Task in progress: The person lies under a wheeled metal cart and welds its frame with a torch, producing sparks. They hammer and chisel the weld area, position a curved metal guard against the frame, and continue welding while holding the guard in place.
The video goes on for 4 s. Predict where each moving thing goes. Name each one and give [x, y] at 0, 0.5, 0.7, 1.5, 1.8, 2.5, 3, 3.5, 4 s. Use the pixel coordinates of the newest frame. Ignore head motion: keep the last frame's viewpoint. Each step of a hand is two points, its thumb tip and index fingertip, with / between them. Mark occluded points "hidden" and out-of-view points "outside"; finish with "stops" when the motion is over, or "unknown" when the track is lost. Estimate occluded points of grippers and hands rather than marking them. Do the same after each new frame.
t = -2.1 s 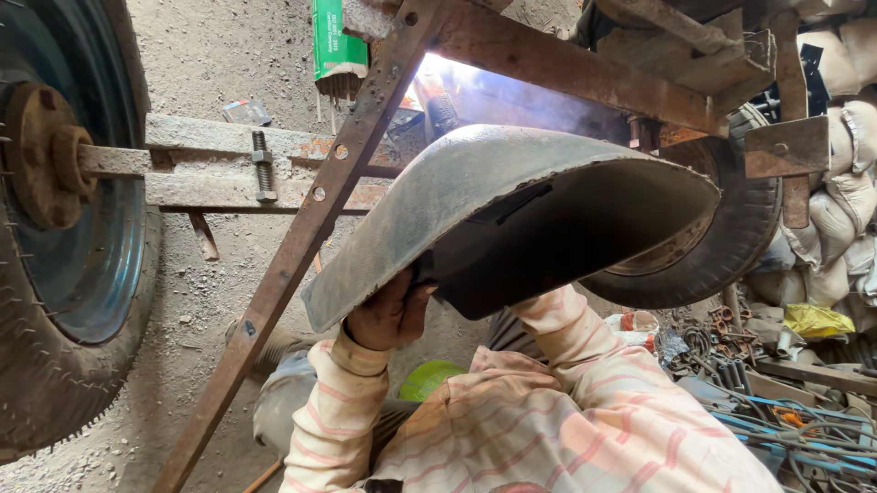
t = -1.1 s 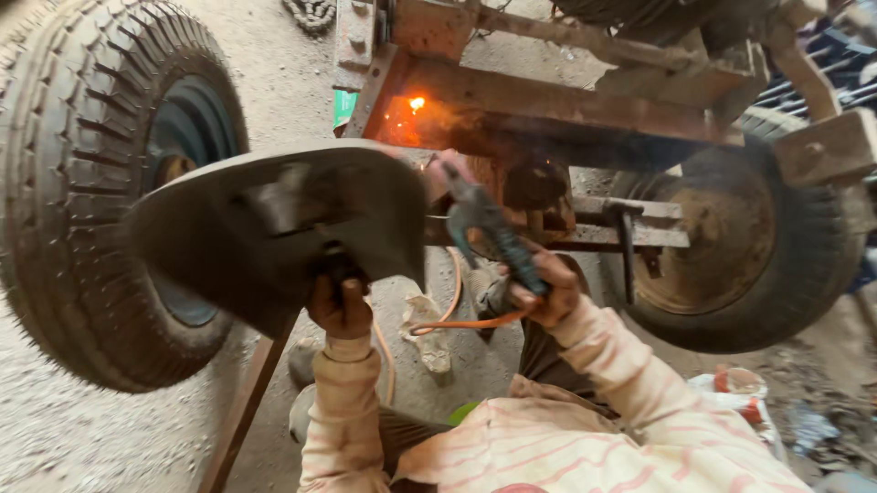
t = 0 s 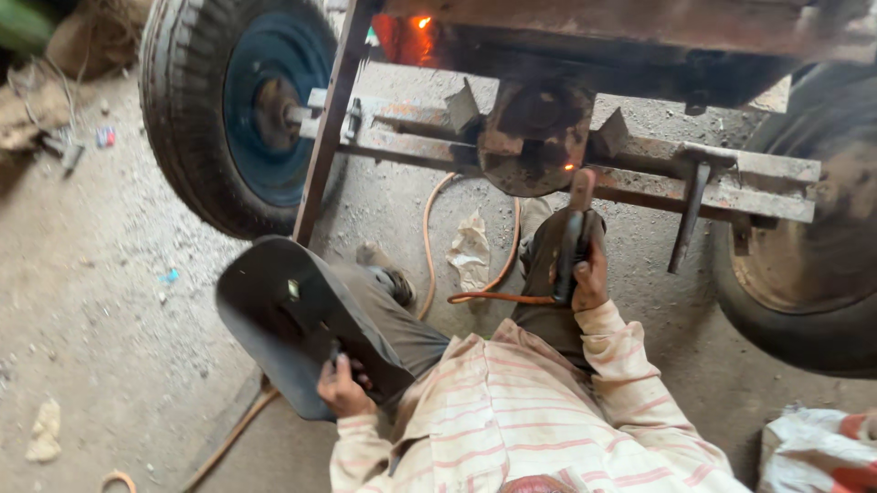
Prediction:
dark handheld welding shield: [310, 323] [254, 337] [313, 331] [331, 320] [271, 281] [199, 416] [286, 416] [307, 367] [267, 311]
welding electrode holder with orange cable: [573, 240] [524, 246] [487, 271] [413, 257] [394, 222] [403, 259] [424, 257] [443, 214] [389, 163]
left hand: [339, 358]/[348, 361] [294, 368]/[303, 375] [333, 373]/[339, 384] [328, 350]/[333, 362] [293, 319]/[301, 326] [226, 410]/[235, 413] [296, 401]/[306, 411] [344, 353]/[341, 368] [317, 269]/[312, 279]
right hand: [587, 266]/[581, 224] [517, 280]/[516, 245] [486, 305]/[488, 260] [402, 281]/[418, 257] [382, 244]/[403, 233] [390, 256]/[395, 254] [410, 257]/[416, 255] [425, 214]/[434, 214] [365, 168]/[385, 166]

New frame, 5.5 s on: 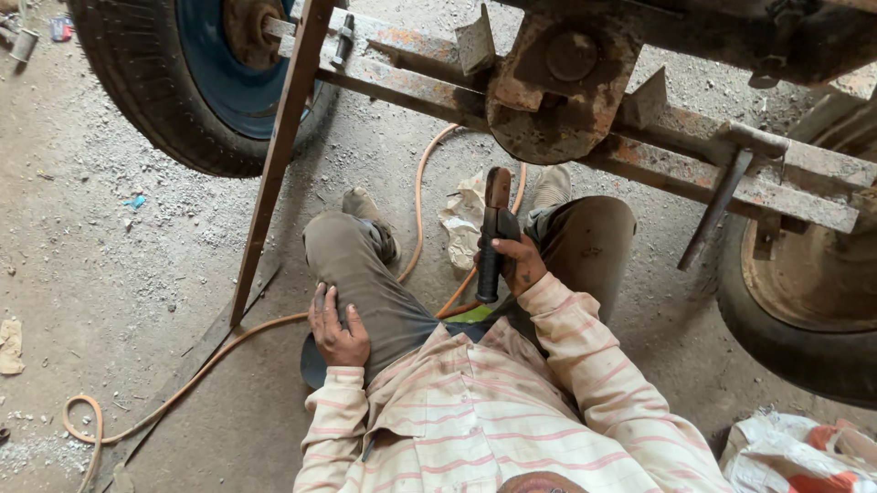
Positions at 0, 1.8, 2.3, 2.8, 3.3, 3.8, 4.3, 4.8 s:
welding electrode holder with orange cable: [493, 233] hidden hidden outside stops
steel hammer: [724, 192] [724, 192] [724, 192] [724, 192] [724, 192] [724, 192] [664, 230] [632, 259]

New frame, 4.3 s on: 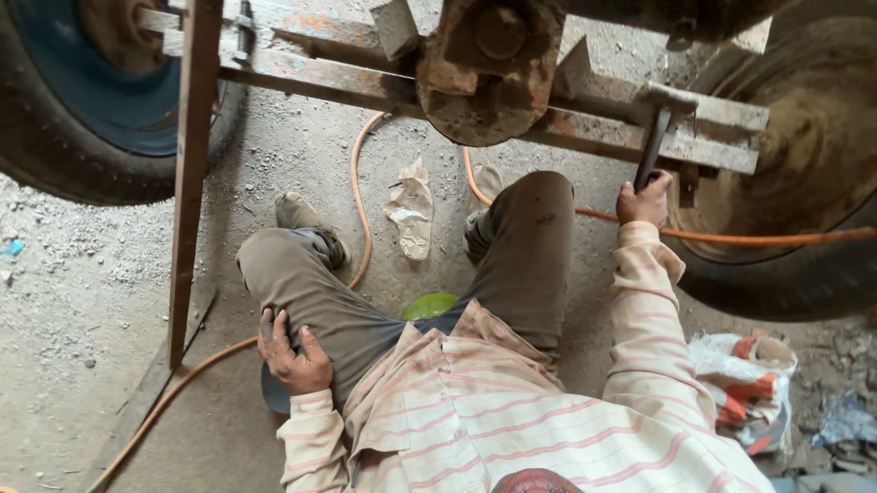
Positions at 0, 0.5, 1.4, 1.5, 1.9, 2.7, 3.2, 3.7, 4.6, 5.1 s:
steel hammer: [655, 137] [639, 162] [584, 82] [584, 71] [566, 53] [541, 74] [451, 117] [446, 127] [429, 98] [393, 37]
left hand: [304, 326]/[283, 311] [312, 294]/[291, 277] [425, 94]/[430, 78] [465, 24]/[476, 7] outside outside outside outside outside outside
right hand: [625, 174]/[656, 167] [599, 187]/[601, 193] [547, 63]/[553, 56] [532, 55]/[538, 49] [518, 50]/[525, 44] [481, 90]/[485, 78] [451, 110]/[420, 125] [456, 109]/[423, 119] [421, 110]/[413, 96] [395, 77]/[390, 58]

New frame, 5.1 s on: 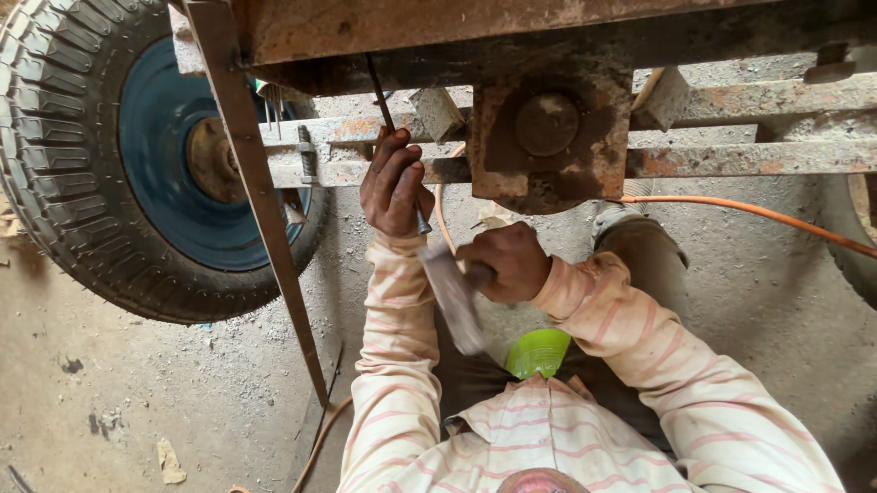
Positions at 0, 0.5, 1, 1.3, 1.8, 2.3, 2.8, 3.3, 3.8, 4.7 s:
steel hammer: [456, 294] [478, 307] [456, 327] [467, 300] [493, 315] [496, 354] [504, 322] [503, 326] [499, 336] [484, 328]
thin steel chisel: [391, 130] [387, 165] [397, 175] [405, 152] [410, 187] [416, 192] [430, 180] [417, 213] [406, 224] [414, 200]
left hand: [418, 160]/[418, 165] [412, 202]/[414, 199] [414, 201]/[420, 203] [425, 185]/[428, 184] [423, 222]/[433, 222] [435, 218]/[441, 220] [457, 211]/[460, 208] [451, 245]/[453, 239] [450, 269]/[442, 250] [458, 239]/[449, 230]
right hand: [468, 272]/[459, 261] [475, 292]/[472, 283] [472, 312]/[463, 296] [475, 290]/[469, 278] [482, 314]/[487, 293] [482, 320]/[484, 310] [490, 312]/[490, 292] [489, 317]/[483, 294] [487, 327]/[485, 309] [479, 332]/[478, 312]

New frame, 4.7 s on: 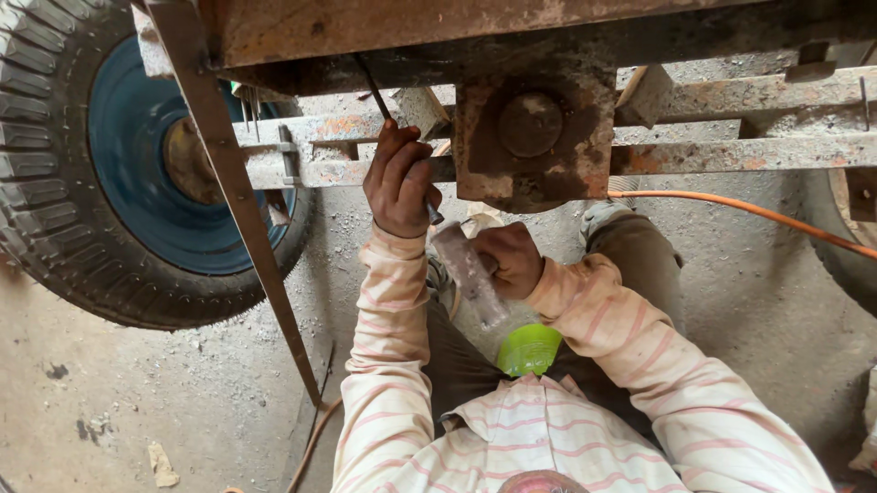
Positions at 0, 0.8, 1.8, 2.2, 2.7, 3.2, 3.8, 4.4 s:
steel hammer: [471, 274] [525, 267] [510, 248] [546, 242] [596, 223] [609, 233] [595, 280] [536, 265]
thin steel chisel: [391, 126] [420, 145] [405, 128] [426, 112] [462, 104] [455, 109] [472, 137] [449, 144]
left hand: [440, 168]/[431, 161] [459, 183]/[459, 182] [439, 159]/[446, 152] [470, 149]/[467, 150] [519, 152]/[512, 149] [513, 150]/[507, 144] [519, 187]/[517, 180] [500, 192]/[501, 178]
right hand: [466, 279]/[464, 257] [496, 273]/[496, 258] [486, 255]/[489, 244] [504, 242]/[510, 236] [540, 237]/[548, 222] [555, 245]/[561, 234] [548, 276]/[552, 261] [517, 276]/[515, 253]

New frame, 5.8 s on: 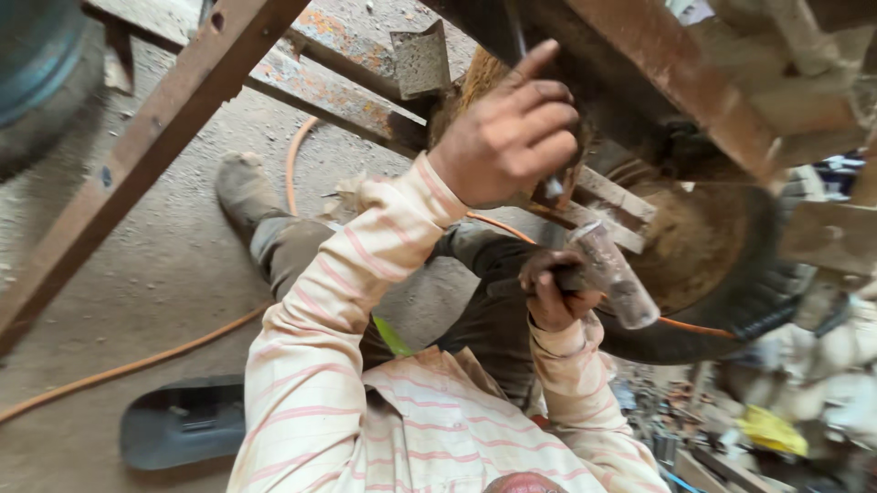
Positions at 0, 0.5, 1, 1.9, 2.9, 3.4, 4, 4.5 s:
steel hammer: [606, 275] [637, 274] [630, 258] [604, 164] [488, 221] [476, 205] [348, 225] [402, 181]
thin steel chisel: [529, 75] [526, 75] [539, 89] [500, 41] [385, 20] [382, 12] [376, 1] [365, 19]
left hand: [549, 138]/[545, 133] [543, 106]/[544, 104] [548, 81]/[559, 72] [495, 4]/outside outside [401, 10]/[411, 4] outside outside/[399, 2]
right hand: [540, 270]/[553, 254] [580, 283]/[591, 254] [576, 278]/[589, 245] [553, 191]/[571, 170] [465, 227]/[476, 199] [462, 225]/[479, 196] [395, 216]/[387, 188] [423, 216]/[434, 172]

